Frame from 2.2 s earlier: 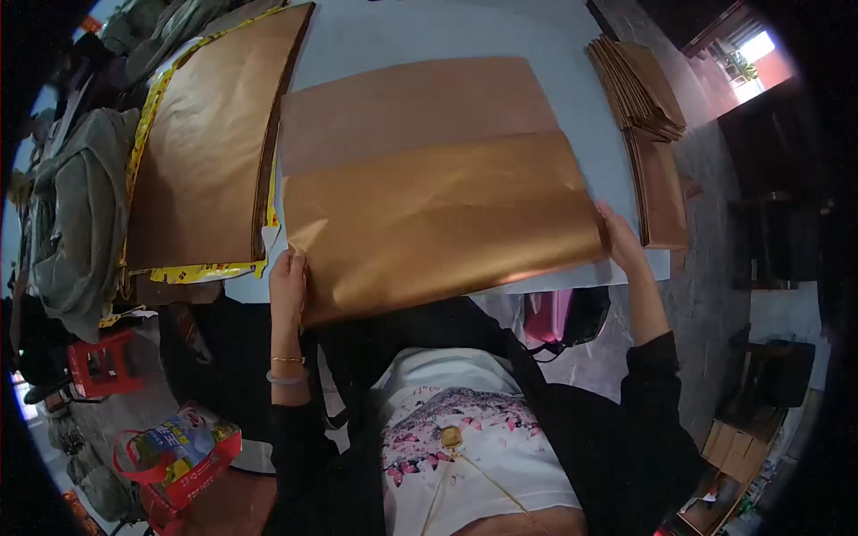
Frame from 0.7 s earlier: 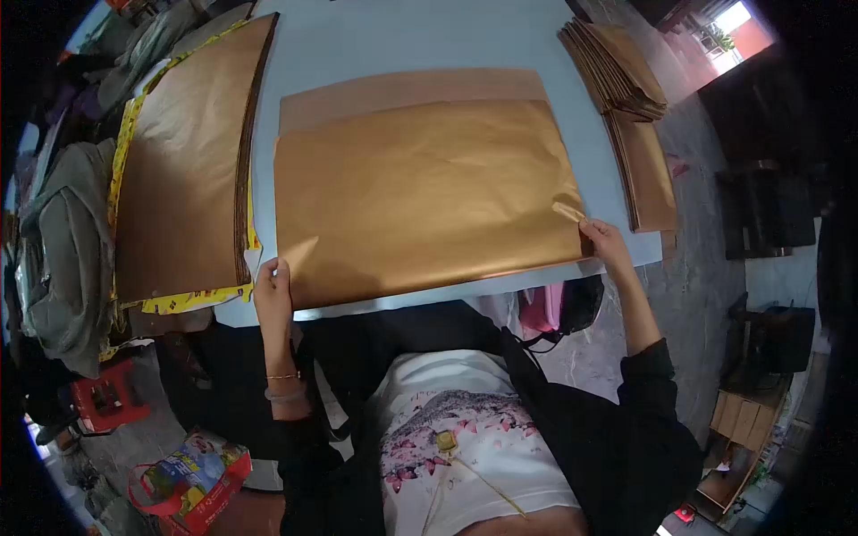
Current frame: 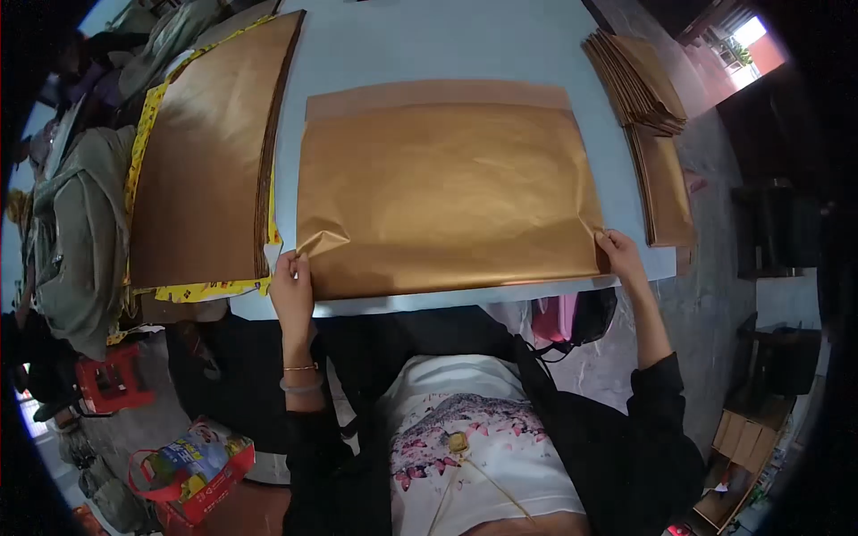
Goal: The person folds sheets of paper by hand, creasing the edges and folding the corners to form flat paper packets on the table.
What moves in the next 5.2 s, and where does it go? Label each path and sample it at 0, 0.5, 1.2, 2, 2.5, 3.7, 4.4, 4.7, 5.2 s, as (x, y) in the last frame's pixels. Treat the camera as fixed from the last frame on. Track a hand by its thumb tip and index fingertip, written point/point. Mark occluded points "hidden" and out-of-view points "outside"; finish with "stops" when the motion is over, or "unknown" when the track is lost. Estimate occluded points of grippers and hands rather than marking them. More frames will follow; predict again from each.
gold paper sheet: (446, 188) (441, 188) (438, 186) (435, 191) stops
left hand: (304, 256)/(300, 257) (302, 256)/(295, 251) (303, 258)/(296, 251) (309, 288)/(294, 267) (308, 290)/(292, 279) (306, 306)/(301, 298) (308, 310)/(304, 304) (307, 310)/(302, 303) (304, 290)/(312, 293)
right hand: (598, 234)/(596, 250) (597, 229)/(596, 238) (597, 230)/(599, 234) (596, 231)/(598, 234) (596, 232)/(599, 237) (597, 227)/(594, 231) (600, 226)/(597, 230) (599, 227)/(597, 233) (596, 234)/(598, 240)

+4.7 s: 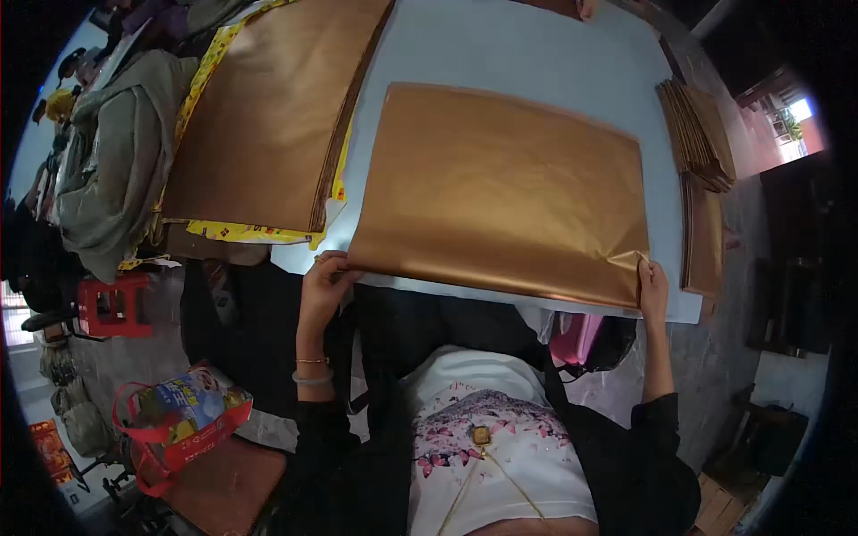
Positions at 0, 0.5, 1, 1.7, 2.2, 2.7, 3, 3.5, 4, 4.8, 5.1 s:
gold paper sheet: (505, 190) (510, 193) (520, 202) (514, 202) (499, 196) (498, 197) (498, 197) (498, 206) (488, 183) stops
left hand: (357, 274)/(353, 266) (361, 253)/(365, 258) (362, 254)/(367, 257) (362, 263)/(364, 267) (362, 281)/(360, 274) (362, 282)/(361, 279) (360, 281)/(359, 280) (377, 120)/(376, 114) (396, 101)/(381, 98) (397, 87)/(387, 92) (395, 87)/(385, 88)
right hand: (644, 260)/(640, 265) (640, 265)/(639, 273) (652, 193)/(643, 207) (634, 139)/(637, 141) (635, 136)/(641, 141) (639, 138)/(641, 142) (634, 138)/(639, 145) (638, 140)/(642, 142) (644, 138)/(643, 143) stops

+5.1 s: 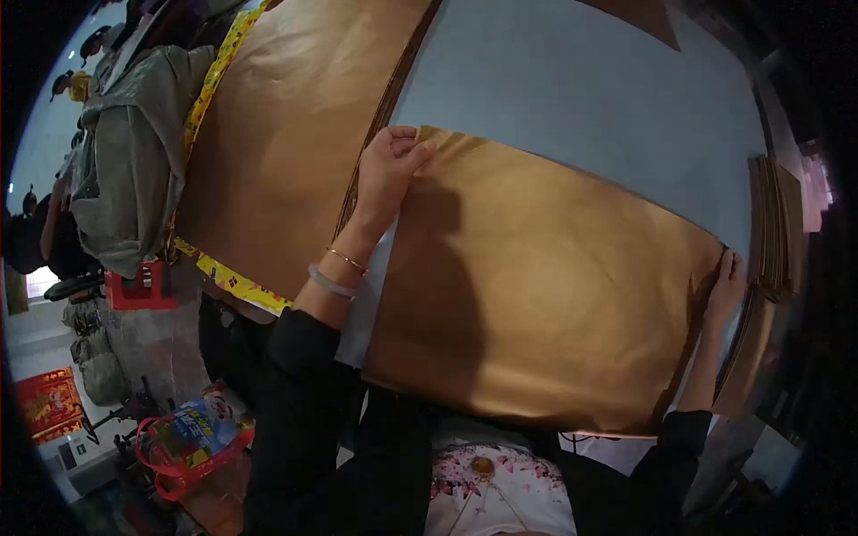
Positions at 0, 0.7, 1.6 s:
gold paper sheet: (536, 284) (534, 287) (560, 294)

